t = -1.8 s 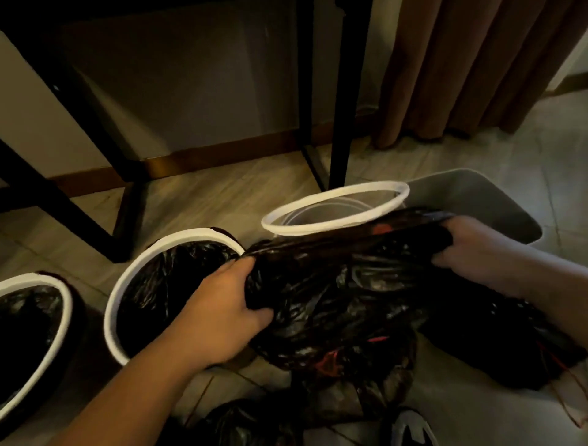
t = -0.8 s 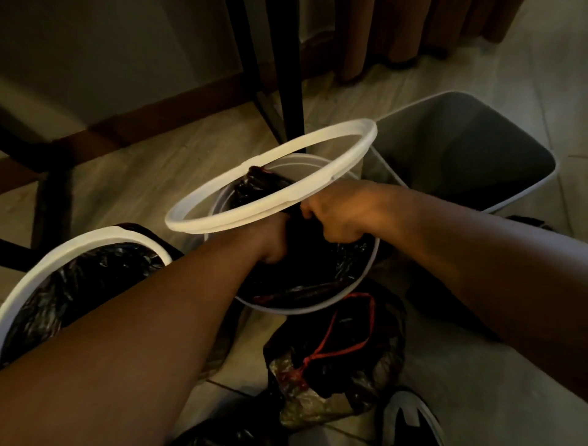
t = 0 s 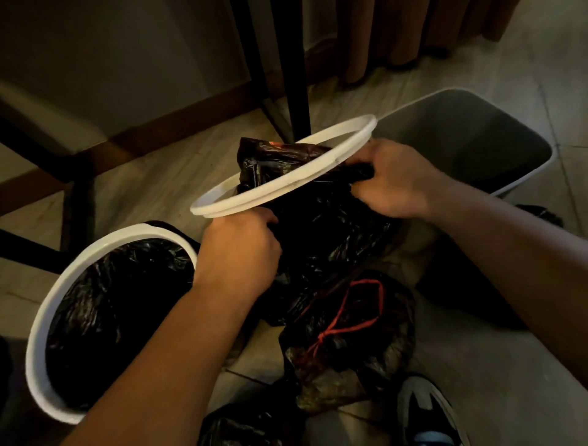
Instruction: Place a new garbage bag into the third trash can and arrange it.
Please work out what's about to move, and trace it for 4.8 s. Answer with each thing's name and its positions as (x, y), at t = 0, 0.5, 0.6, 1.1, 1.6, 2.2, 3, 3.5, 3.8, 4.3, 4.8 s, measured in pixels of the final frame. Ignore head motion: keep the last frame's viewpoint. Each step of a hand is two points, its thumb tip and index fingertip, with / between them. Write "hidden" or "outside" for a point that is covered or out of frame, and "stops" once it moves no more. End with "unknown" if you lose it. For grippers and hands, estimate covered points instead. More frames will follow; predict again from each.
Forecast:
black garbage bag: (312, 225) (315, 225) (313, 229) (310, 235) (303, 234) (314, 228) (305, 219) (310, 222) stops
left hand: (259, 228)/(269, 215) (278, 239)/(272, 216) (276, 256)/(269, 222) (252, 294)/(250, 270) (266, 294)/(225, 265) (251, 224)/(246, 209) (221, 190)/(236, 176) (226, 201)/(252, 179) (237, 200)/(259, 181) (254, 167)/(268, 181) (245, 177)/(250, 180)
right hand: (359, 187)/(339, 164) (368, 166)/(356, 150) (375, 168)/(368, 145) (398, 208)/(389, 203) (387, 235)/(394, 218) (380, 202)/(379, 180) (323, 144)/(313, 147) (319, 147)/(301, 149) (319, 157)/(301, 163) (326, 156)/(317, 163) (336, 144)/(344, 157)

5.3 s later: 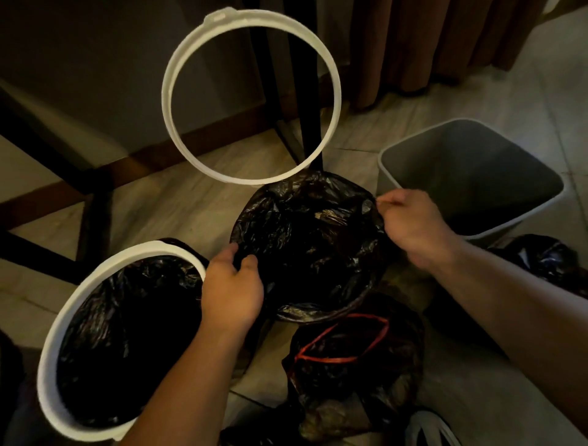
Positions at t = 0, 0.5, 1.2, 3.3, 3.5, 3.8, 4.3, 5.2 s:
black garbage bag: (311, 245) (314, 246) (314, 243) hidden (345, 259) (316, 238) (333, 225) (319, 230)
white bin rim ring: (252, 97) (252, 97) (252, 97) (296, 250) (292, 249) (303, 248) (318, 236) (308, 238)
left hand: (252, 252)/(240, 240) (270, 282)/(241, 255) (330, 375)/(335, 365) (295, 284)/(258, 243) (304, 286)/(267, 246) (307, 292)/(267, 253) (280, 226)/(260, 195) (252, 236)/(251, 194)
right hand: (378, 207)/(367, 210) (398, 253)/(384, 257) (383, 279)/(375, 287) unknown

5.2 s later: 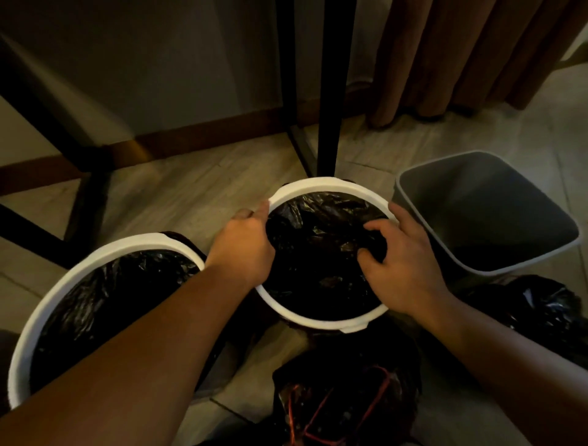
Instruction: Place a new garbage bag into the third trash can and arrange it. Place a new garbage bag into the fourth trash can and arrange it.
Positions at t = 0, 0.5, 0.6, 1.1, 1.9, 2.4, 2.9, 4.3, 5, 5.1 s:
white bin rim ring: (326, 254) (308, 354) stops
black garbage bag: hidden outside outside outside (136, 39) (172, 255) (186, 349) outside (68, 210) (69, 209)
left hand: (261, 241)/(264, 198) (277, 200)/(266, 165) (262, 148)/(253, 114) outside outside unknown
right hand: (358, 254)/(364, 227) (483, 175)/(445, 172) (459, 107)/(451, 105) outside outside outside unknown

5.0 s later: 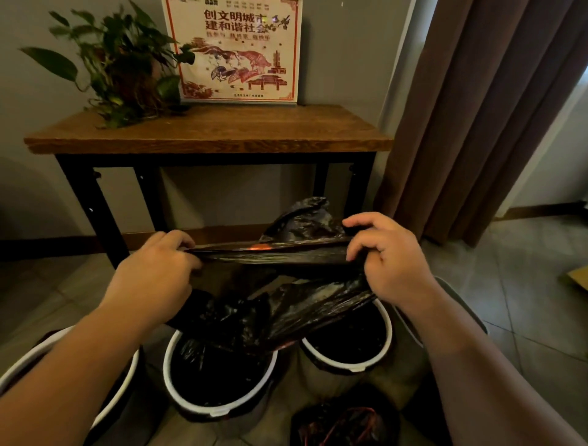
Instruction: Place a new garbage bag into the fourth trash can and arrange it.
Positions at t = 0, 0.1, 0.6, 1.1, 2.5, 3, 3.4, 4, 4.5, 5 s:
black garbage bag: (276, 285) (275, 285) (258, 299) (266, 321) (284, 314) (285, 316) (276, 317) (383, 293) (455, 312) (423, 322)
left hand: (183, 275)/(198, 267) (185, 266)/(190, 266) (193, 273)/(194, 262) (189, 317)/(194, 309) (206, 327)/(221, 313) (204, 321)/(210, 319) (195, 339)/(201, 317) (314, 319)/(327, 303) (407, 308)/(412, 288) (424, 310)/(417, 301)
right hand: (373, 253)/(350, 262) (364, 256)/(339, 266) (335, 267)/(315, 256) (333, 297)/(330, 288) (355, 288)/(353, 280) (356, 288)/(359, 280) (350, 288)/(349, 286) (464, 270)/(465, 268) (482, 310)/(483, 303) (428, 316)/(420, 315)

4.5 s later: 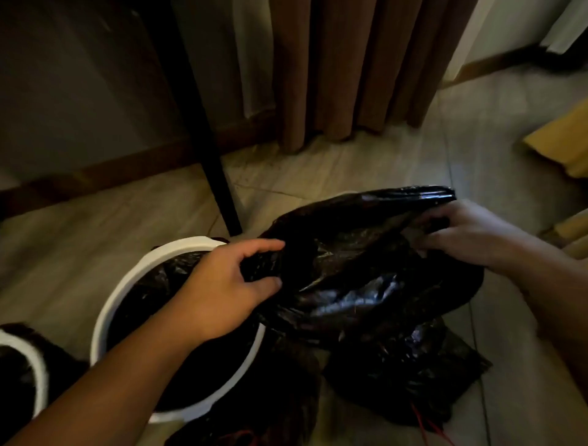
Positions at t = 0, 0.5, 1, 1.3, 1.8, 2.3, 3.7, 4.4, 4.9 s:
black garbage bag: (363, 267) (337, 266) (341, 258) (334, 256) (333, 268) (344, 253) (349, 261) (348, 265) (362, 257)
gray rectangular trash can: (355, 267) (355, 267) (355, 267) (355, 267) (355, 267) (355, 267) (355, 267) (355, 267) (369, 263)
left hand: (278, 285)/(286, 243) (335, 251)/(329, 235) (337, 259)/(340, 247) (316, 258)/(322, 254) (323, 274)/(322, 269) (301, 242)/(303, 221) (294, 263)/(296, 236) (295, 249)/(285, 249) (285, 245)/(290, 226)
right hand: (411, 246)/(412, 235) (344, 256)/(336, 253) (351, 244)/(338, 246) (342, 250)/(339, 247) (342, 269)/(336, 264) (364, 231)/(362, 215) (386, 232)/(389, 224) (375, 208)/(370, 205) (389, 202)/(391, 205)

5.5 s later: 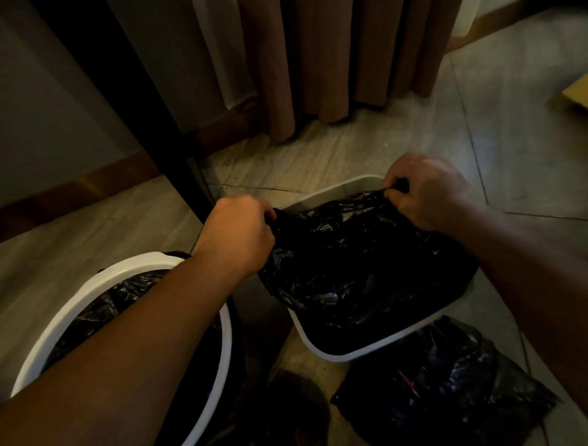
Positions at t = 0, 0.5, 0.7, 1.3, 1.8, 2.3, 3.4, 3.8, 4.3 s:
black garbage bag: (358, 262) (351, 239) (348, 237) (348, 254) (353, 261) (358, 266) (359, 271) (355, 276) (350, 279)
gray rectangular trash can: (363, 271) (364, 280) (364, 279) (355, 272) (359, 288) (361, 295) (363, 300) (360, 301) (353, 299)
left hand: (259, 221)/(273, 208) (258, 225)/(266, 205) (259, 227)/(267, 230) (295, 278)/(277, 261) (299, 315)/(300, 325) (297, 340)/(289, 337) (307, 350)/(308, 345) (329, 372)/(324, 374) (336, 397)/(326, 410)
right hand: (389, 190)/(385, 185) (373, 167)/(370, 168) (382, 180)/(374, 183) (435, 212)/(433, 220) (449, 256)/(452, 253) (465, 270)/(474, 268) (471, 267)/(485, 268) (466, 277)/(488, 279) (451, 298)/(460, 284)

